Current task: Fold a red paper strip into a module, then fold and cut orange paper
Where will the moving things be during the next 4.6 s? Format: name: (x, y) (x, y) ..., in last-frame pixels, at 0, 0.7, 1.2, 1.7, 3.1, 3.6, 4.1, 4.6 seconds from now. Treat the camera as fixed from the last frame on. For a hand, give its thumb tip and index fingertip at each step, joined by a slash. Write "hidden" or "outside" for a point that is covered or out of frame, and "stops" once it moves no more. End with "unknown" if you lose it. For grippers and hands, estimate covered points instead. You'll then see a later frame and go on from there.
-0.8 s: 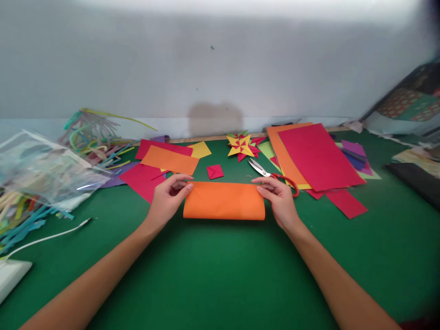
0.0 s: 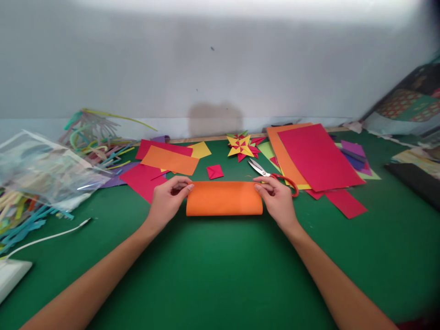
orange paper folded in half: (225, 199) (222, 205) (220, 208) (220, 208) (222, 210) (220, 206) (221, 211) (219, 211)
left hand: (192, 186)/(192, 184) (193, 190)/(191, 193) (190, 195)/(189, 199) (191, 195)/(191, 192) (220, 212)/(218, 203) stops
right hand: (256, 185)/(254, 181) (253, 190)/(250, 194) (248, 194)/(245, 198) (249, 195)/(247, 198) (248, 194)/(246, 198) (216, 238)/(216, 224) (221, 266)/(213, 246) (220, 255)/(220, 213)

